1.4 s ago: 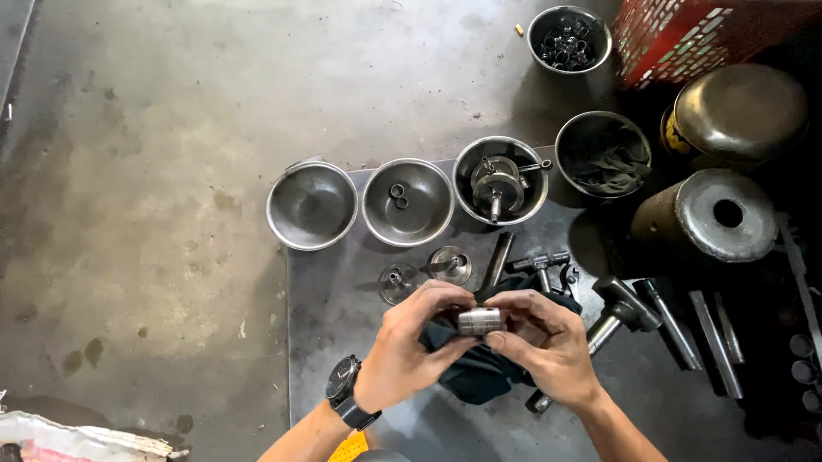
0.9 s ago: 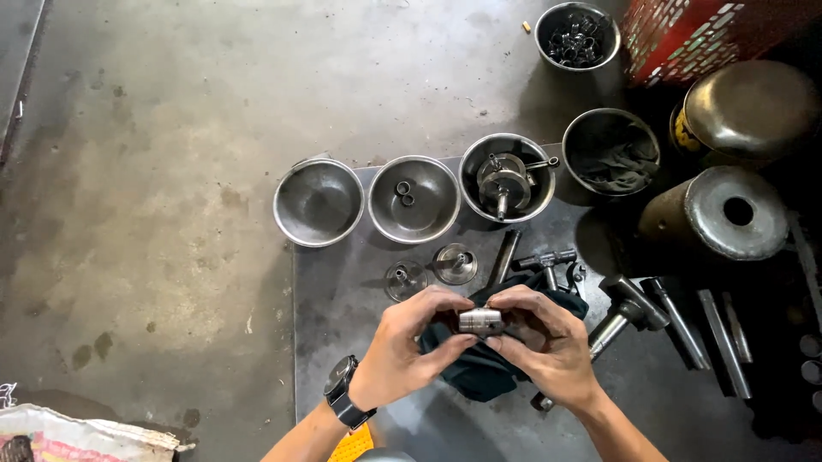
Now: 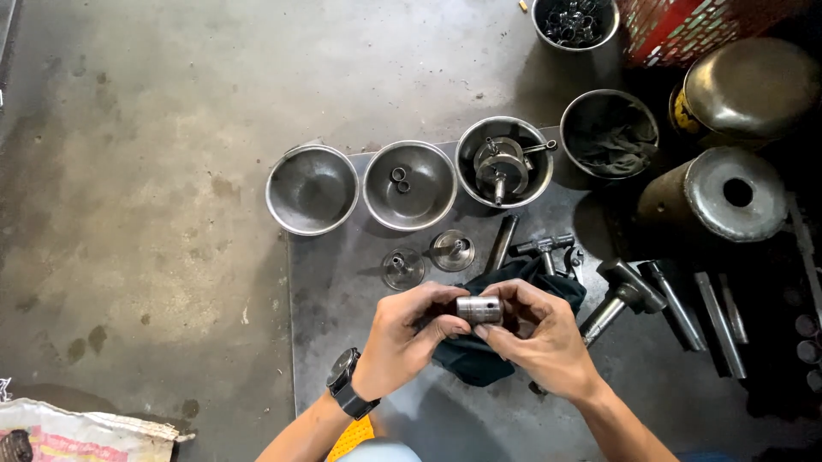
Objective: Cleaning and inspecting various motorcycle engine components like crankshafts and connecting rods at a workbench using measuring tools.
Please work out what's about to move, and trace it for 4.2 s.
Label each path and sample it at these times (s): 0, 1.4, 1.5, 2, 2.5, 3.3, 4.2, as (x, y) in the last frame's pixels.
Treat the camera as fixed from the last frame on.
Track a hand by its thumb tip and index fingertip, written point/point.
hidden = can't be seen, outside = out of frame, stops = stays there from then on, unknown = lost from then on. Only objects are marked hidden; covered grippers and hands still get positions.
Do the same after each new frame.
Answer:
short steel crank pin: (479, 309) (384, 236) (379, 228) (388, 218) (365, 210) (393, 199) (393, 199)
small metal bearing ring: (398, 175) (398, 175) (398, 175) (403, 175) (677, 254) hidden hidden
dark green cleaning rag: (488, 349) (488, 349) (488, 349) (488, 349) (488, 349) (488, 349) (514, 340)
left hand: (462, 324)/(461, 298) (385, 246)/(380, 232) (377, 237)/(372, 223) (374, 221)/(381, 210) (361, 219)/(371, 203) (427, 306)/(428, 296) (462, 317)/(458, 310)
right hand: (482, 330)/(479, 302) (449, 223)/(441, 209) (436, 203)/(427, 190) (402, 186)/(405, 180) (667, 276)/(667, 267) outside (595, 317)/(581, 315)

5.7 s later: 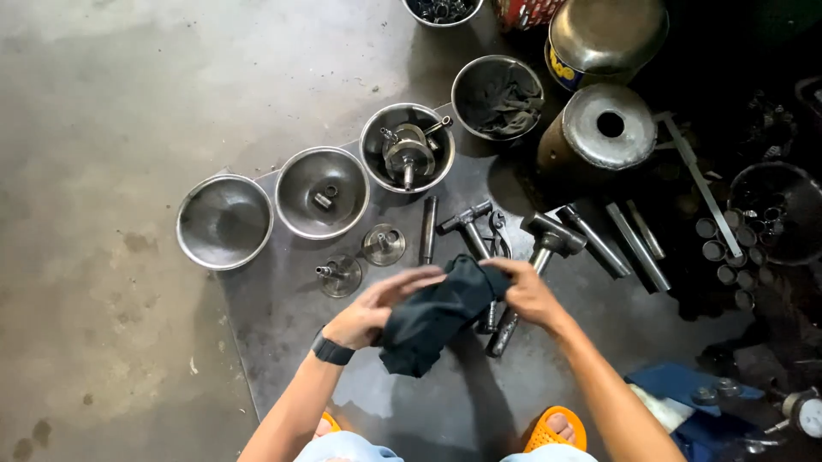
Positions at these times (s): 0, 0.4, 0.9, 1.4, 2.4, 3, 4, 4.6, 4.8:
dark green cleaning rag: (437, 314) (446, 318) (429, 331) (416, 332) (409, 279) (471, 269) (430, 326) (413, 307) (425, 312)
crankshaft half (disc with shaft): (383, 244) (383, 244) (383, 244) (408, 252) (370, 239) (390, 257) (429, 307) (394, 259) (420, 276)
left hand: (400, 321)/(438, 274) (432, 308)/(440, 328) (405, 318)/(418, 317) (337, 329)/(348, 331) (331, 236)/(363, 234) (346, 257)/(374, 244) (405, 285)/(411, 291) (381, 273)/(392, 270) (408, 286)/(414, 287)
right hand: (495, 285)/(481, 261) (519, 288)/(505, 272) (430, 297)/(412, 267) (413, 234)/(415, 243) (440, 305)/(435, 290) (551, 236)/(526, 223) (421, 276)/(403, 251) (408, 276)/(407, 248) (413, 268)/(409, 235)

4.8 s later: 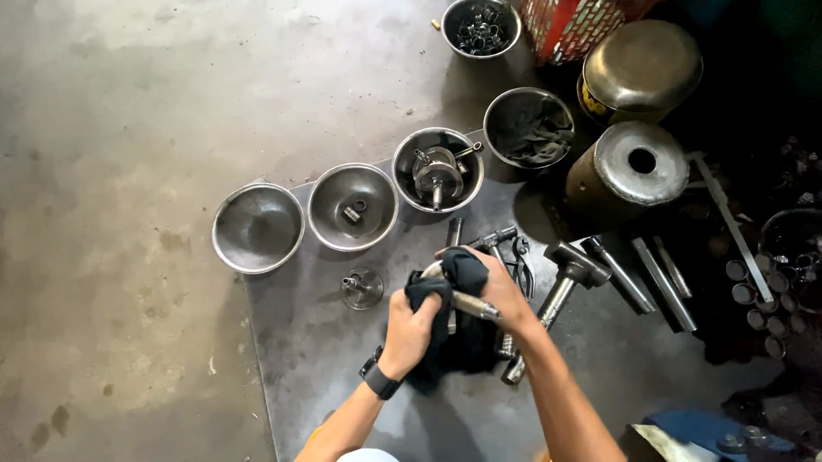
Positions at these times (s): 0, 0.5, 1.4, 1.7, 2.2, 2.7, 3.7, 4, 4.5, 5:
dark green cleaning rag: (452, 327) (449, 331) (433, 324) (485, 332) (455, 305) (528, 322) (475, 335) (463, 290) (481, 315) (451, 326)
crankshaft half (disc with shaft): (450, 290) (453, 296) (429, 283) (454, 300) (347, 250) (422, 272) (492, 336) (479, 288) (498, 322) (433, 295)
left hand: (439, 299)/(444, 301) (428, 300)/(438, 313) (412, 296)/(422, 301) (431, 303)/(439, 289) (338, 274)/(346, 253) (406, 294)/(409, 287) (470, 344)/(476, 305) (465, 326)/(464, 279) (478, 365)/(486, 289) (412, 297)/(400, 270)
right hand: (446, 281)/(443, 250) (470, 287)/(467, 270) (459, 302)/(452, 286) (457, 287)/(444, 267) (540, 317)/(544, 287) (648, 331)/(633, 330) (488, 343)/(483, 336) (490, 316)/(489, 309) (491, 336)/(477, 318) (501, 349)/(500, 341)

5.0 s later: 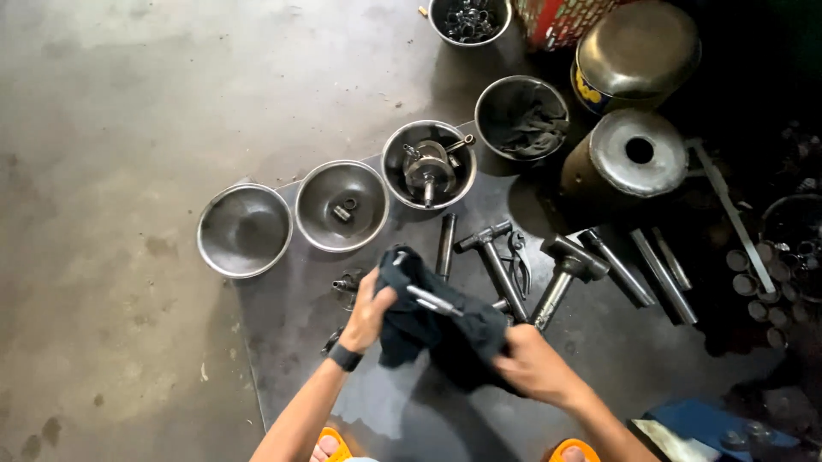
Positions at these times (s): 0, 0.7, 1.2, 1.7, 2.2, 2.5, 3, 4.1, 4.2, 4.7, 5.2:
dark green cleaning rag: (439, 323) (442, 309) (425, 309) (433, 333) (443, 334) (427, 328) (426, 303) (456, 344) (455, 327) (469, 327) (425, 336)
crankshaft half (disc with shaft): (421, 293) (419, 281) (425, 301) (417, 305) (434, 305) (409, 261) (397, 278) (426, 314) (404, 299) (497, 265) (344, 225)
left hand: (399, 295)/(387, 267) (392, 282)/(410, 273) (425, 320)/(427, 315) (405, 300)/(413, 298) (411, 291)/(417, 295) (415, 286)/(407, 282) (389, 300)/(386, 288) (396, 301)/(400, 308) (375, 288)/(391, 292) (439, 269)/(472, 263) (383, 306)/(419, 294)
right hand: (490, 347)/(490, 338) (467, 305)/(457, 287) (442, 285)/(436, 281) (423, 297)/(412, 296) (433, 286)/(422, 286) (455, 308)/(443, 313) (413, 373)/(415, 322) (489, 321)/(500, 296) (500, 323)/(528, 291) (511, 286)/(492, 282) (347, 229)/(343, 225)

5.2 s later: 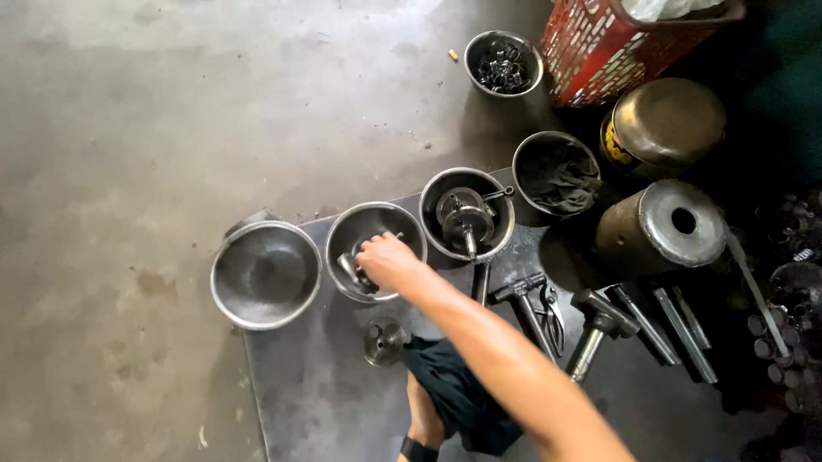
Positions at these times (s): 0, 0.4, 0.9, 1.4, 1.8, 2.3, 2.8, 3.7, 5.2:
dark green cleaning rag: (460, 391) (454, 397) (480, 400) (481, 393) (484, 387) (501, 373) (502, 396) (483, 387) (493, 393)
crankshaft half (disc with shaft): (384, 341) (384, 341) (387, 347) (452, 345) (418, 356) (497, 375) (508, 386) (480, 381) (465, 357)
left hand: (413, 357)/(451, 344) (407, 362)/(441, 350) (422, 374)/(446, 364) (421, 343)/(437, 340) (390, 354)/(412, 341) (458, 347)/(463, 350) (479, 363)/(487, 381) (445, 365)/(461, 374) (439, 356)/(451, 376)
right hand: (377, 271)/(372, 267) (374, 264)/(374, 262) (381, 358)/(380, 343) (479, 374)/(479, 348) (571, 374)/(570, 366) (540, 345)/(540, 313) (516, 358)/(498, 328) (506, 363)/(485, 383) (479, 405)/(485, 352)

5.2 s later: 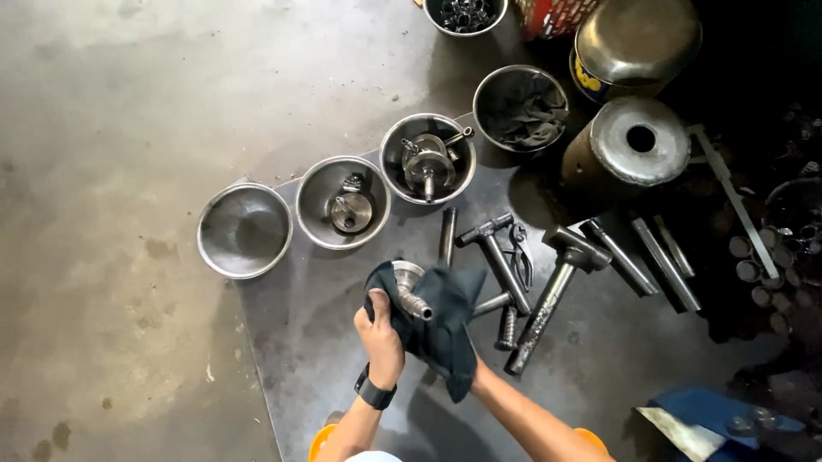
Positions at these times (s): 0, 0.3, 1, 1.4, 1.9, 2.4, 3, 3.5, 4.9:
dark green cleaning rag: (434, 321) (439, 315) (445, 302) (458, 292) (475, 299) (465, 321) (453, 330) (450, 306) (437, 313)
crankshaft half (disc with shaft): (407, 290) (421, 305) (439, 318) (424, 298) (400, 287) (464, 317) (455, 289) (451, 303) (396, 278)
left hand: (381, 289)/(399, 309) (394, 301)/(407, 308) (420, 306)/(420, 318) (404, 306)/(409, 312) (395, 295)/(386, 278) (456, 343)/(456, 292) (426, 292)/(435, 263) (435, 307)/(441, 273) (382, 264)/(386, 268)
right hand: (417, 330)/(424, 284) (427, 329)/(420, 286) (430, 309)/(424, 287) (453, 346)/(448, 311) (484, 288)/(471, 271) (467, 322)/(465, 315) (460, 319)/(459, 311) (460, 317)/(454, 307) (463, 306)/(466, 295)

